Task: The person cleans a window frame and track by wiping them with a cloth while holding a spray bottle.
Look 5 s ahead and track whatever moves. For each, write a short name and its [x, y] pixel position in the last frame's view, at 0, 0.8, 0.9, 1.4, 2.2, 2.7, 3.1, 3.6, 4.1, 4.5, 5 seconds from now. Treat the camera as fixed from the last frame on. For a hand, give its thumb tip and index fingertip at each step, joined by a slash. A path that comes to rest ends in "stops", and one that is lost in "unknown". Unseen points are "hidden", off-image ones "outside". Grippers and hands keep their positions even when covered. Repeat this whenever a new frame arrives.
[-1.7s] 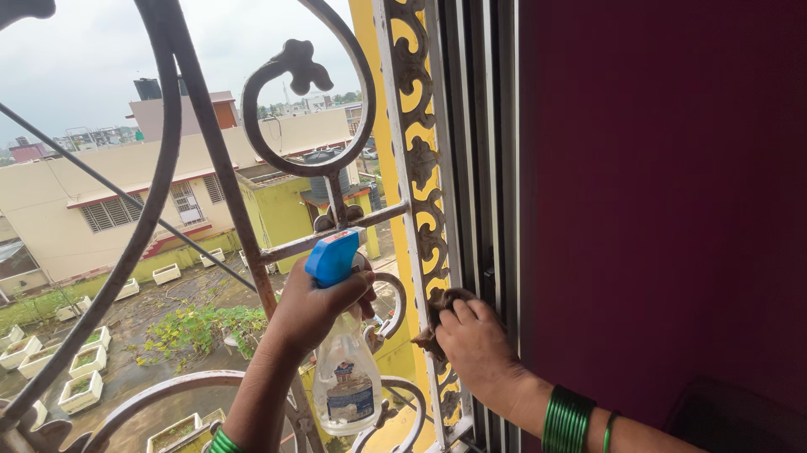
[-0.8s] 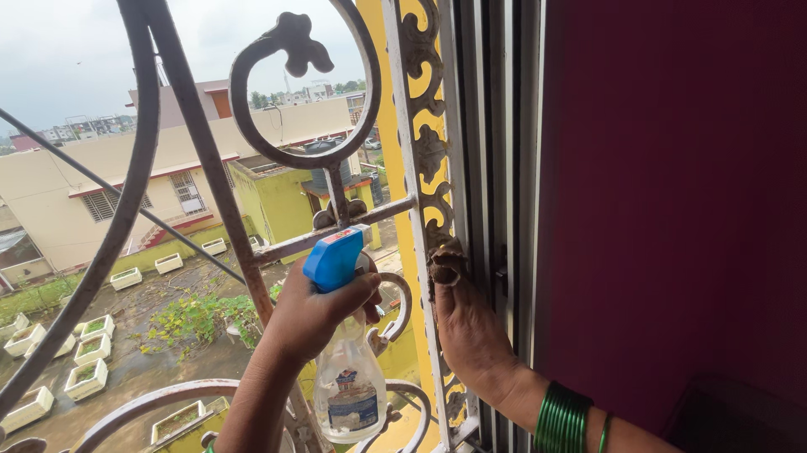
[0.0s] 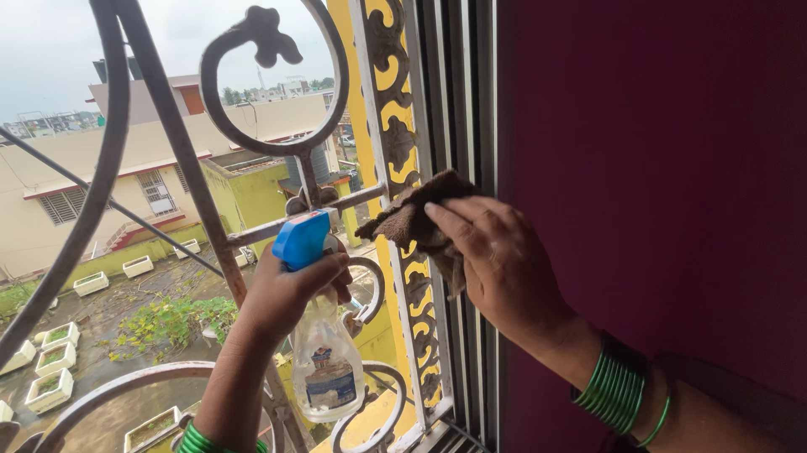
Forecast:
clear spray bottle with blue nozzle: [322, 327] [345, 385] [345, 392] [370, 392] [385, 423] [381, 406] [385, 401] [388, 413] [387, 397] [392, 378] [386, 393]
brown cleaning cloth: [419, 220] [459, 340] [442, 360] [409, 277] [425, 368] [428, 303] [432, 372] [442, 385] [435, 293] [440, 364] [445, 297]
left hand: [341, 263]/[341, 260] [382, 317]/[366, 322] [382, 328]/[366, 336] [389, 332]/[375, 340] [408, 351]/[392, 352] [407, 345]/[387, 350] [406, 349]/[391, 355] [409, 359]/[395, 361] [419, 339]/[399, 347] [425, 332]/[409, 338] [416, 347]/[399, 347]
right hand: [455, 249]/[438, 216] [473, 362]/[449, 351] [460, 364]/[440, 352] [410, 310]/[415, 268] [437, 380]/[425, 353] [417, 331]/[412, 297] [435, 392]/[427, 364] [456, 401]/[450, 380] [436, 327]/[438, 294] [439, 390]/[437, 387] [436, 327]/[445, 326]

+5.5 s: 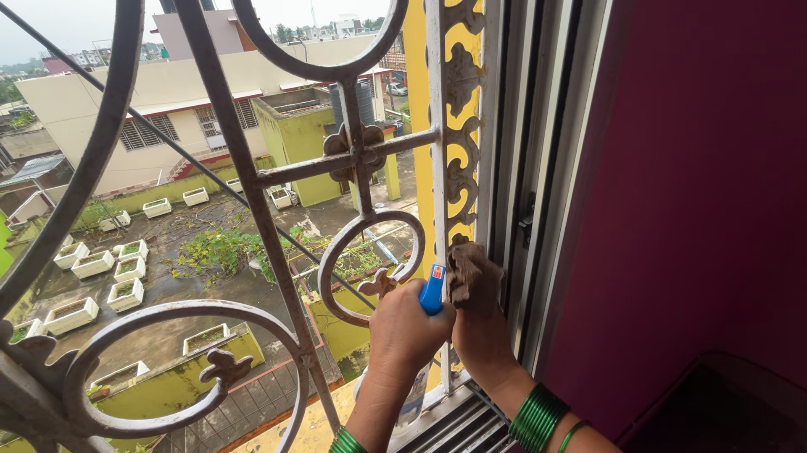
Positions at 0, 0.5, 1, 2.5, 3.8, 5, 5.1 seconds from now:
clear spray bottle with blue nozzle: [410, 355] [413, 352] [410, 344] [406, 388] [390, 371] [417, 382] [418, 381]
brown cleaning cloth: [472, 277] [468, 327] [476, 282] [465, 301] [452, 309] [469, 324] [472, 335]
left hand: [446, 305]/[429, 309] [450, 309]/[430, 307] [442, 304]/[424, 302] [436, 355]/[424, 348] [421, 352]/[409, 341] [442, 362]/[426, 356] [442, 360]/[427, 352]
right hand: [457, 307]/[456, 272] [461, 349]/[454, 326] [463, 303]/[476, 280] [454, 322]/[454, 306] [441, 320]/[445, 306] [456, 346]/[462, 331] [458, 350]/[466, 328]

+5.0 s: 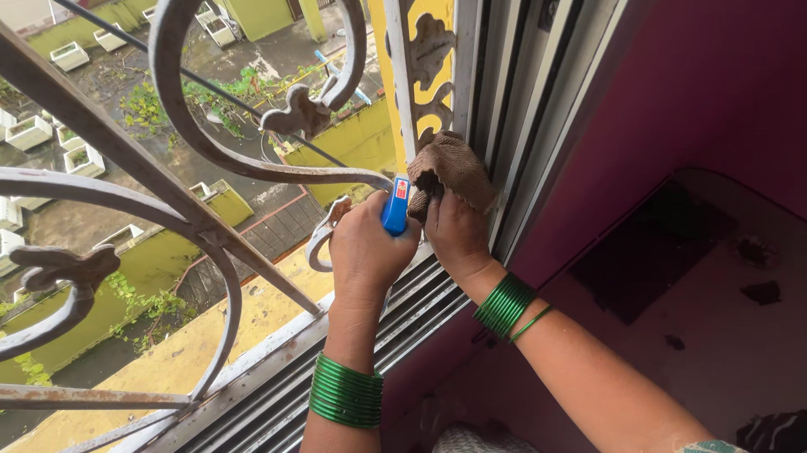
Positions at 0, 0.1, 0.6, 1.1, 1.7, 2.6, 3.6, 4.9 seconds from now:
clear spray bottle with blue nozzle: [382, 249] [383, 247] [382, 259] [377, 265] [379, 263] [382, 255] [378, 260] [375, 267]
brown cleaning cloth: [448, 170] [452, 183] [446, 215] [437, 159] [432, 235] [449, 225] [443, 171] [438, 156]
right hand: [433, 199]/[440, 179] [435, 203]/[445, 175] [438, 222]/[433, 192] [427, 185]/[432, 153] [436, 252]/[427, 215] [440, 242]/[429, 203] [437, 208]/[430, 154] [415, 203]/[422, 149]

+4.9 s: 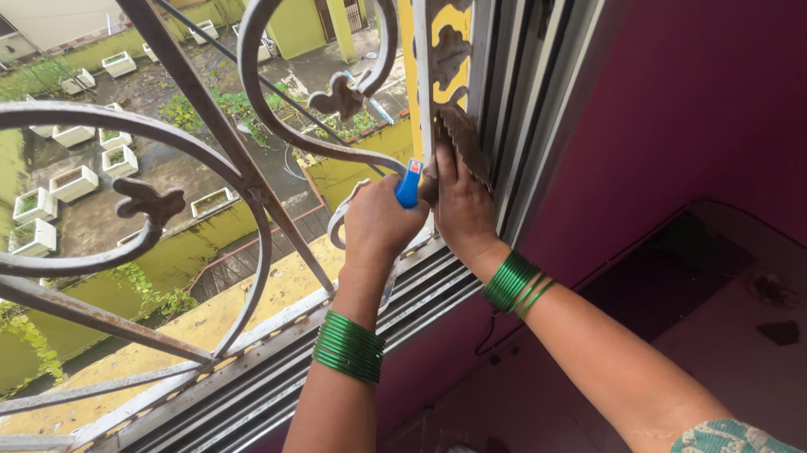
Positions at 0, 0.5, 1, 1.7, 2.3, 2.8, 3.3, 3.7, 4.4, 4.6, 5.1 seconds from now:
clear spray bottle with blue nozzle: [395, 237] [390, 233] [403, 255] [410, 248] [406, 242] [416, 252] [396, 239] [387, 254] [372, 276] [375, 286] [360, 300]
brown cleaning cloth: [458, 145] [445, 220] [481, 134] [473, 225] [469, 207] [460, 256] [470, 165] [457, 218] [438, 214] [437, 230] [439, 256]
left hand: [420, 201]/[403, 198] [417, 196]/[403, 194] [433, 225]/[421, 222] [445, 212]/[429, 208] [436, 211]/[427, 204] [450, 225]/[438, 224] [438, 198]/[418, 206] [433, 217]/[410, 223] [412, 242]/[390, 249] [405, 258]/[393, 258] [401, 267]/[393, 262]
right hand: [434, 186]/[444, 136] [451, 239]/[438, 198] [468, 176]/[449, 146] [470, 255]/[455, 239] [462, 239]/[459, 221] [469, 282]/[451, 273] [458, 206]/[453, 194] [453, 247]/[443, 218] [432, 244]/[435, 198] [441, 254]/[434, 216] [453, 272]/[445, 234]

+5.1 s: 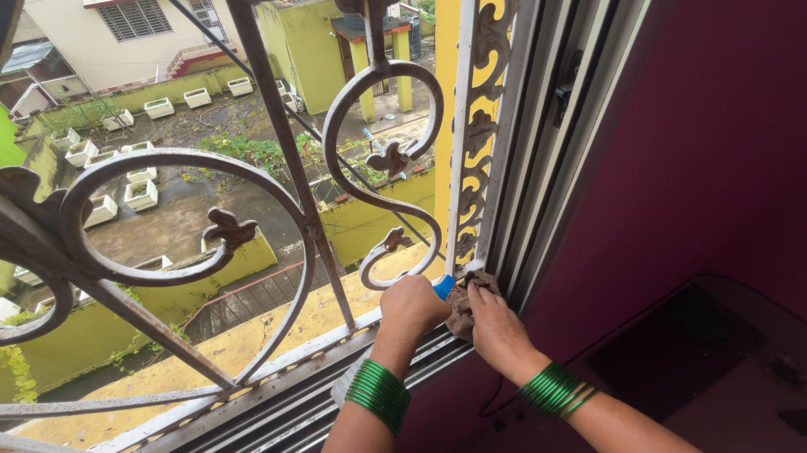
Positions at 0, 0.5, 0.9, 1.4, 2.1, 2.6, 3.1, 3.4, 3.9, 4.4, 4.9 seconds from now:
clear spray bottle with blue nozzle: [393, 337] [397, 333] [395, 336] [395, 337] [419, 331] [414, 318] [415, 309] [428, 270] [399, 144] outside outside
brown cleaning cloth: [467, 302] [447, 314] [460, 311] [431, 344] [486, 312] [439, 340] [472, 253] [492, 176] outside outside outside
left hand: [434, 309]/[425, 305] [434, 306]/[424, 305] [436, 308]/[423, 306] [433, 307]/[421, 306] [459, 304]/[446, 305] [449, 291]/[439, 293] [450, 283]/[436, 282] [466, 233]/[449, 233] [462, 36]/[425, 60] outside outside
right hand: [479, 319]/[473, 282] [428, 339]/[423, 333] [479, 327]/[462, 297] [447, 352]/[433, 340] [470, 325]/[464, 312] [456, 334]/[444, 331] [478, 272]/[469, 241] [487, 208]/[489, 166] outside outside unknown

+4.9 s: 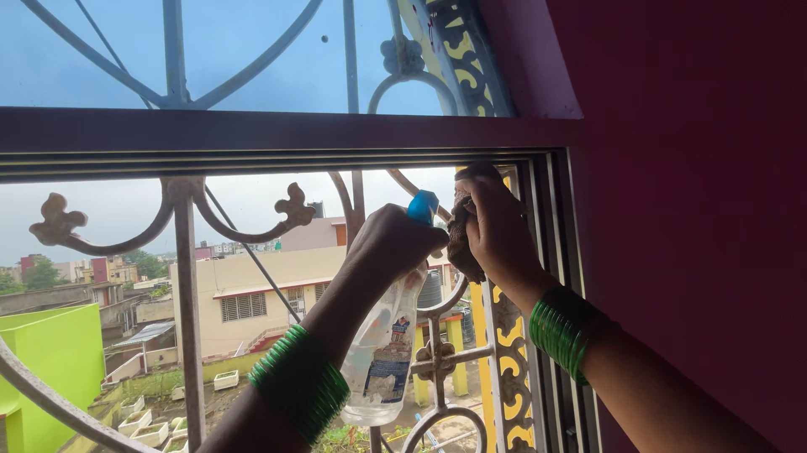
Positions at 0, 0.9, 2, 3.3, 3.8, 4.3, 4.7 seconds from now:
clear spray bottle with blue nozzle: [390, 315] [366, 259] [331, 234] [320, 302] [270, 299] [296, 299] [318, 293]
brown cleaning cloth: [469, 220] [485, 158] [461, 96] [467, 179] [407, 164] [395, 159] [465, 197]
left hand: [439, 242]/[422, 254] [428, 167]/[410, 180] [389, 127]/[378, 144] [387, 212]/[367, 220] [355, 210]/[338, 229] [372, 212]/[356, 196] [383, 218]/[363, 227]
right hand: [468, 215]/[460, 184] [487, 153]/[505, 122] [427, 155]/[447, 77] [463, 165]/[510, 151] [351, 198]/[372, 160] [368, 209]/[362, 197] [469, 209]/[470, 184]

